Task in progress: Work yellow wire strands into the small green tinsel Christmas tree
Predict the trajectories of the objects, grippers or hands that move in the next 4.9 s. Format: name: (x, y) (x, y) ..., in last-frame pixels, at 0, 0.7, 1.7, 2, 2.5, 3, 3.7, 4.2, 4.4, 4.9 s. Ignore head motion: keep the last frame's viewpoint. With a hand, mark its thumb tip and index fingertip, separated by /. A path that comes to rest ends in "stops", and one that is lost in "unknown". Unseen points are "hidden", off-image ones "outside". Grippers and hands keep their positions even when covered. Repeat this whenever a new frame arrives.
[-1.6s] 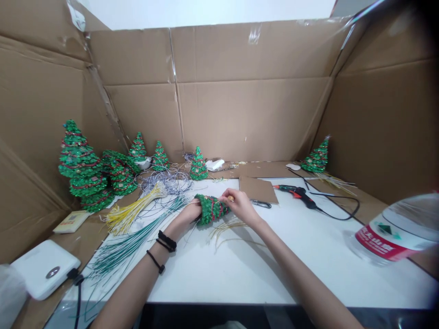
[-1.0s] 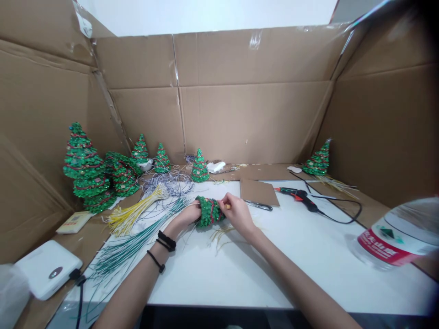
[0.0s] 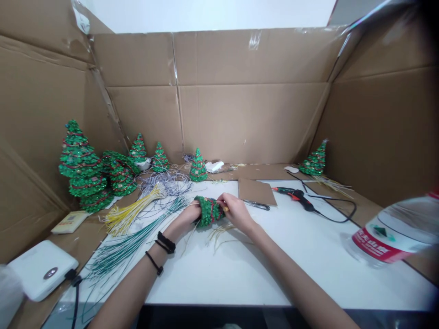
small green tinsel Christmas tree: (209, 211) (210, 211) (209, 212) (210, 212) (211, 214) (211, 214) (212, 214) (215, 213) (215, 213) (220, 219)
right hand: (220, 201)/(219, 206) (218, 201)/(220, 209) (219, 205)/(220, 210) (220, 206)/(223, 212) (218, 203)/(229, 210) (219, 202)/(226, 209) (224, 203)/(225, 209) unknown

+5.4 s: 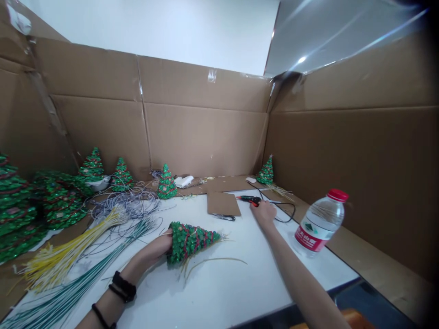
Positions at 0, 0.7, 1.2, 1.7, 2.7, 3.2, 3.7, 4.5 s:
black and orange hot glue gun: (253, 201) (255, 195) (207, 205) (204, 209) (204, 209) (213, 204) (256, 196) (251, 204)
right hand: (254, 204)/(260, 204) (255, 200)/(261, 200) (212, 210)/(212, 201) (210, 213)/(209, 204) (211, 214)/(210, 204) (219, 206)/(217, 198) (255, 200)/(261, 199) (195, 223)/(189, 221)

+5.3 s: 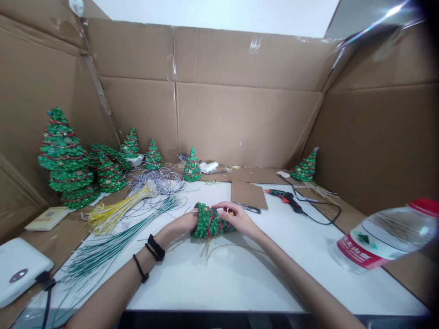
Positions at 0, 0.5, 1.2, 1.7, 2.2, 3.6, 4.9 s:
right hand: (218, 210)/(213, 209) (217, 210)/(213, 210) (215, 209)/(214, 211) (213, 209)/(215, 211) (216, 215)/(215, 211) (215, 216)/(215, 211) (209, 210)/(208, 210)

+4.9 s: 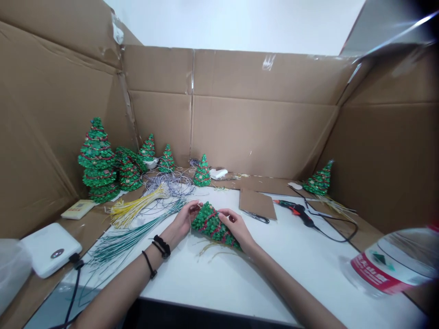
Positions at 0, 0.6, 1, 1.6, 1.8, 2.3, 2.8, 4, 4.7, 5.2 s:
right hand: (218, 213)/(217, 214) (217, 210)/(219, 216) (217, 213)/(220, 217) (217, 213)/(222, 216) (217, 213)/(221, 216) (216, 213)/(221, 215) (216, 213)/(222, 214) (213, 217)/(209, 209) (221, 209)/(216, 210) (242, 196)/(242, 194)

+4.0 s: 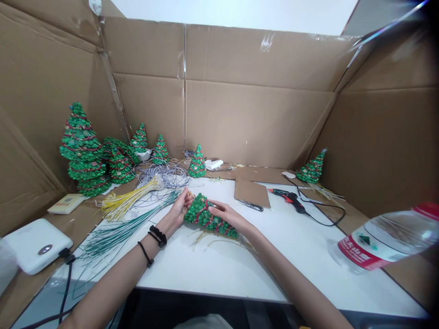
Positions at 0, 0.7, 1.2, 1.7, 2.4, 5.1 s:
small green tinsel Christmas tree: (208, 218) (207, 215) (205, 212) (202, 209) (200, 208) (198, 209)
wooden-handled hook tool: hidden hidden (236, 188) (223, 197) (216, 195) (216, 199)
right hand: (208, 207)/(204, 200) (216, 199)/(211, 201) (237, 186)/(237, 184) (217, 196)/(213, 202) (209, 196)/(209, 202) (208, 199)/(209, 206)

